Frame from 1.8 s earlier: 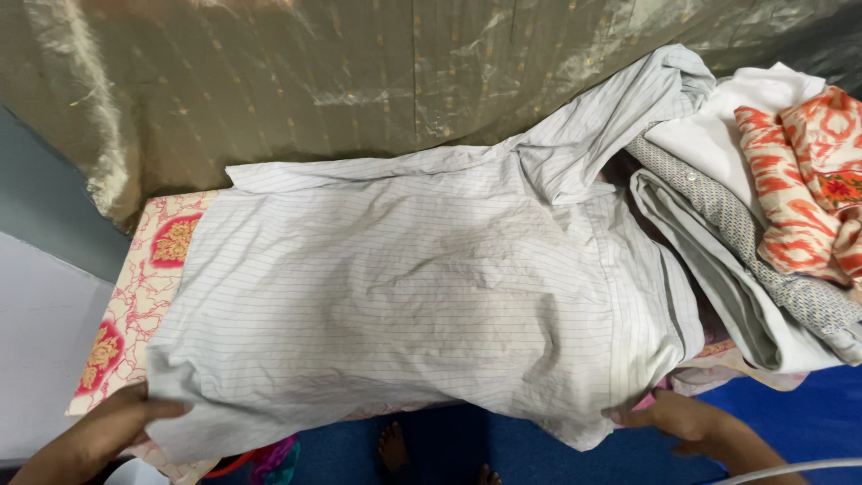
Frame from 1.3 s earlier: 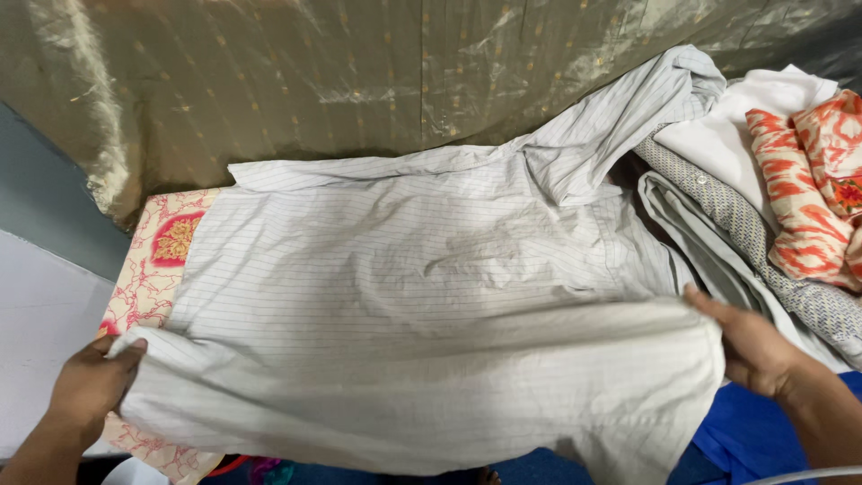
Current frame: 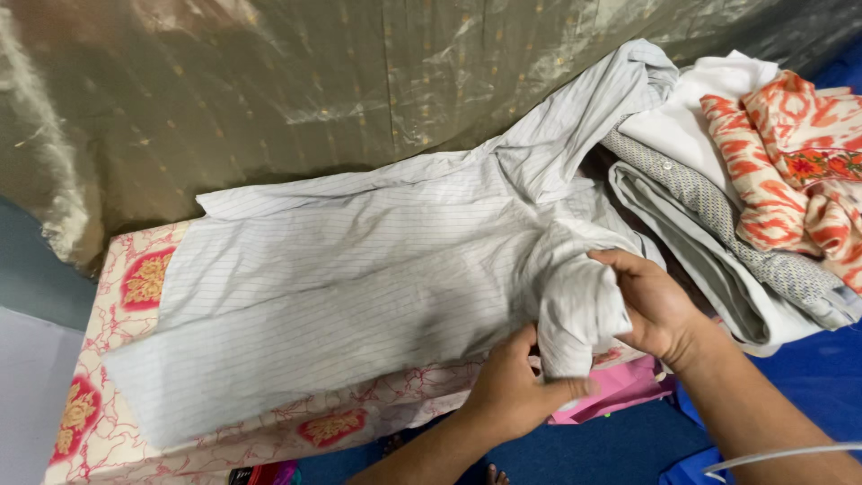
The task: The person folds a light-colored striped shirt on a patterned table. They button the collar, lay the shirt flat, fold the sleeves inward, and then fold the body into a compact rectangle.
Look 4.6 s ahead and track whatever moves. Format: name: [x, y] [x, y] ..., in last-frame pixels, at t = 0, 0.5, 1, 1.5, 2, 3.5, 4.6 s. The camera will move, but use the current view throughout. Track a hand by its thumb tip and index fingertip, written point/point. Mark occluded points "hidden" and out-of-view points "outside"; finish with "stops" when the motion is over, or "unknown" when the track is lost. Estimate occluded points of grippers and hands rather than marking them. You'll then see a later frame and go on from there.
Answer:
light gray striped shirt: [411, 269] [414, 270] [425, 264] [423, 269] [410, 266] [417, 296] [402, 274]
left hand: [590, 389]/[560, 340] [547, 323]/[556, 324] [536, 245]/[550, 264] [556, 225]/[570, 271] [598, 406]/[582, 387] [48, 453]/[49, 446] [170, 379]/[152, 392]
right hand: [600, 264]/[574, 276] [564, 359]/[552, 310] [553, 298]/[550, 273] [638, 185]/[625, 206] [583, 267]/[578, 279] [683, 321]/[662, 313] [624, 296]/[649, 303]

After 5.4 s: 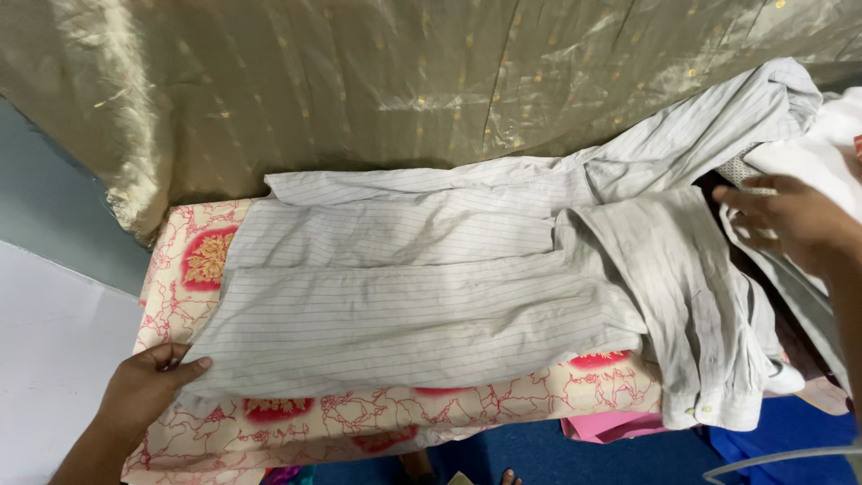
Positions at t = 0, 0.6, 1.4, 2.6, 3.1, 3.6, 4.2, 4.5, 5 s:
light gray striped shirt: [465, 276] [462, 271] [463, 275] [485, 277] [478, 270] [477, 273] [471, 276] stops
left hand: [205, 363]/[203, 362] [216, 360]/[214, 357] [218, 403]/[198, 335] [240, 297]/[230, 300] [238, 288]/[204, 276] [257, 327]/[234, 315] [218, 307]/[191, 297] [289, 391]/[270, 331] [248, 390]/[254, 372]
right hand: [719, 193]/[734, 199] [728, 239]/[757, 257] [697, 373]/[711, 337] [668, 225]/[671, 228] [650, 230]/[675, 196] [664, 307]/[681, 292] [686, 323]/[693, 299] [659, 300]/[667, 272] [664, 221]/[675, 216]

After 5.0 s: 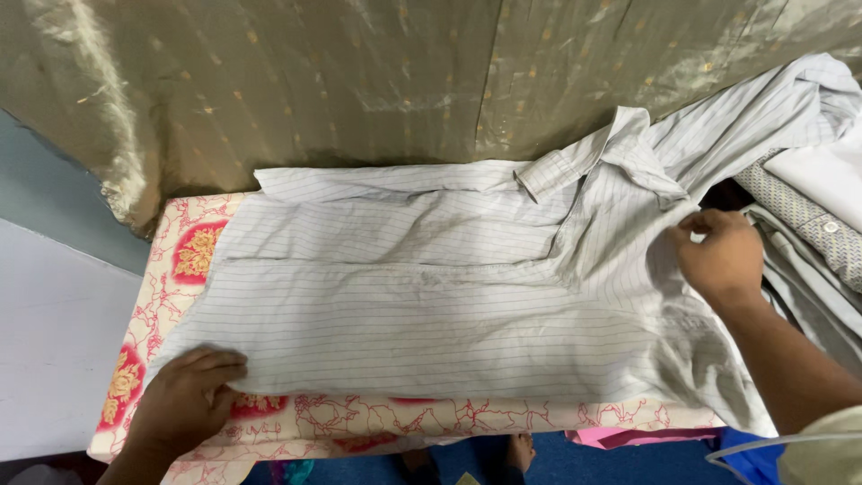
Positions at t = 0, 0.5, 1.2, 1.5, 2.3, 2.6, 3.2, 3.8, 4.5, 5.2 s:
light gray striped shirt: [458, 279] [458, 281] [457, 284] [462, 289] [477, 318] [475, 298] [468, 284] [486, 311] [492, 297] [483, 291]
left hand: [236, 388]/[243, 370] [397, 417]/[396, 367] [390, 401]/[384, 394] [414, 341]/[410, 340] [551, 246]/[512, 176] [514, 186]/[513, 195] [593, 289]/[564, 256] [554, 202]/[566, 210] [525, 125]/[510, 130] [422, 61]/[417, 64]
right hand: [675, 233]/[688, 227] [655, 335]/[664, 339] [704, 394]/[693, 383] [694, 227]/[696, 218] [673, 159]/[676, 164] [694, 177]/[698, 180] [684, 160]/[687, 165] [624, 238]/[649, 147] [561, 173]/[564, 168] [674, 221]/[684, 226]

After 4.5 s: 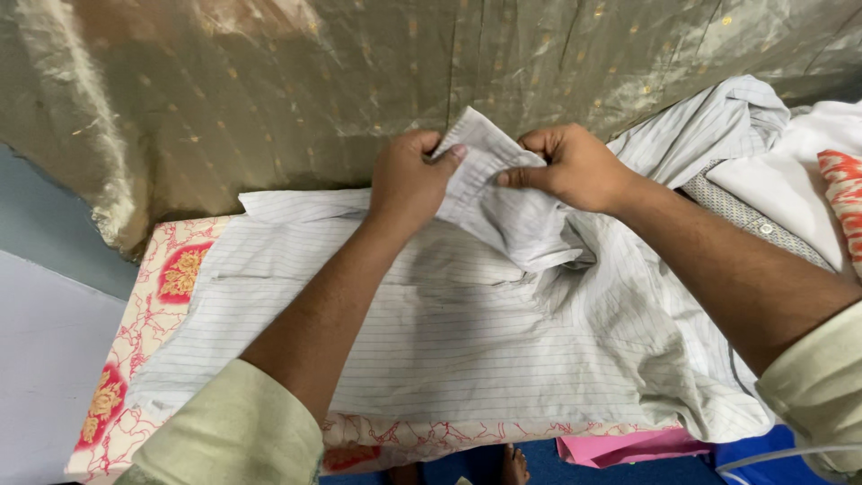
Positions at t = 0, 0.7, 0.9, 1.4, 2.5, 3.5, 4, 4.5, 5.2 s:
light gray striped shirt: [444, 299] [443, 298] [436, 297] [434, 295] [431, 293] [462, 301] [457, 275] [457, 281] [457, 298]
left hand: [465, 145]/[455, 151] [373, 94]/[370, 96] [361, 105]/[365, 88] [281, 301]/[271, 298] [275, 303]/[259, 283] [530, 264]/[535, 239] [514, 405]/[519, 386] [550, 423]/[570, 363] [503, 257]/[509, 249]
right hand: [499, 186]/[505, 183] [619, 232]/[630, 237] [615, 260]/[622, 253] [606, 347]/[597, 316] [595, 369]/[593, 352] [665, 325]/[676, 350] [696, 345]/[705, 345] [620, 359]/[624, 336] [617, 304]/[625, 313]

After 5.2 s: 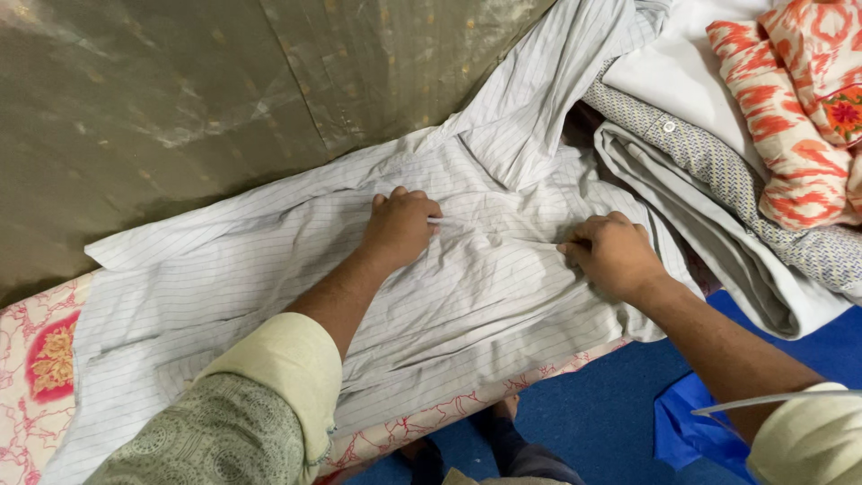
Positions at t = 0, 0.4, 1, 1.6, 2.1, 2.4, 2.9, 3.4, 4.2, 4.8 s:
light gray striped shirt: [397, 290] [418, 285] [351, 304] [343, 312] [349, 312] [353, 310] [356, 310] [359, 301] [345, 296] [355, 325]
left hand: [434, 230]/[439, 218] [426, 240]/[429, 228] [272, 336]/[260, 302] [214, 343]/[211, 341] [157, 333]/[154, 323] [162, 266]/[139, 270] [139, 257]/[146, 268] [133, 251]/[134, 251] [104, 269]/[111, 269] [80, 270]/[94, 276]
right hand: [561, 249]/[570, 253] [557, 242]/[555, 224] [469, 260]/[474, 244] [493, 239]/[506, 230] [474, 253]/[473, 241] [462, 215]/[469, 203] [465, 145]/[465, 144] [509, 117]/[518, 120] [572, 67]/[563, 97] [576, 77]/[568, 86]

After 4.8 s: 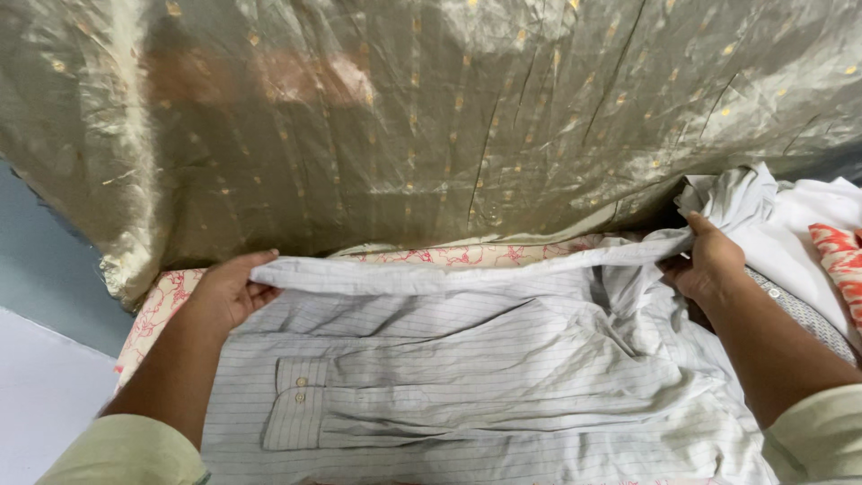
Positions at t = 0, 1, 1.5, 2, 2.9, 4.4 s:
light gray striped shirt: [458, 366] [462, 371] [463, 377] [463, 381] [452, 379] [464, 341]
left hand: [272, 249]/[274, 256] [231, 353]/[221, 357] [255, 357]/[227, 354] [248, 365]/[227, 369] [241, 311]/[234, 293] [548, 324]/[554, 317]
right hand: [693, 219]/[682, 224] [713, 343]/[690, 350] [717, 316]/[713, 329] [758, 411]/[758, 426] [683, 319]/[696, 322] [575, 360]/[598, 355]

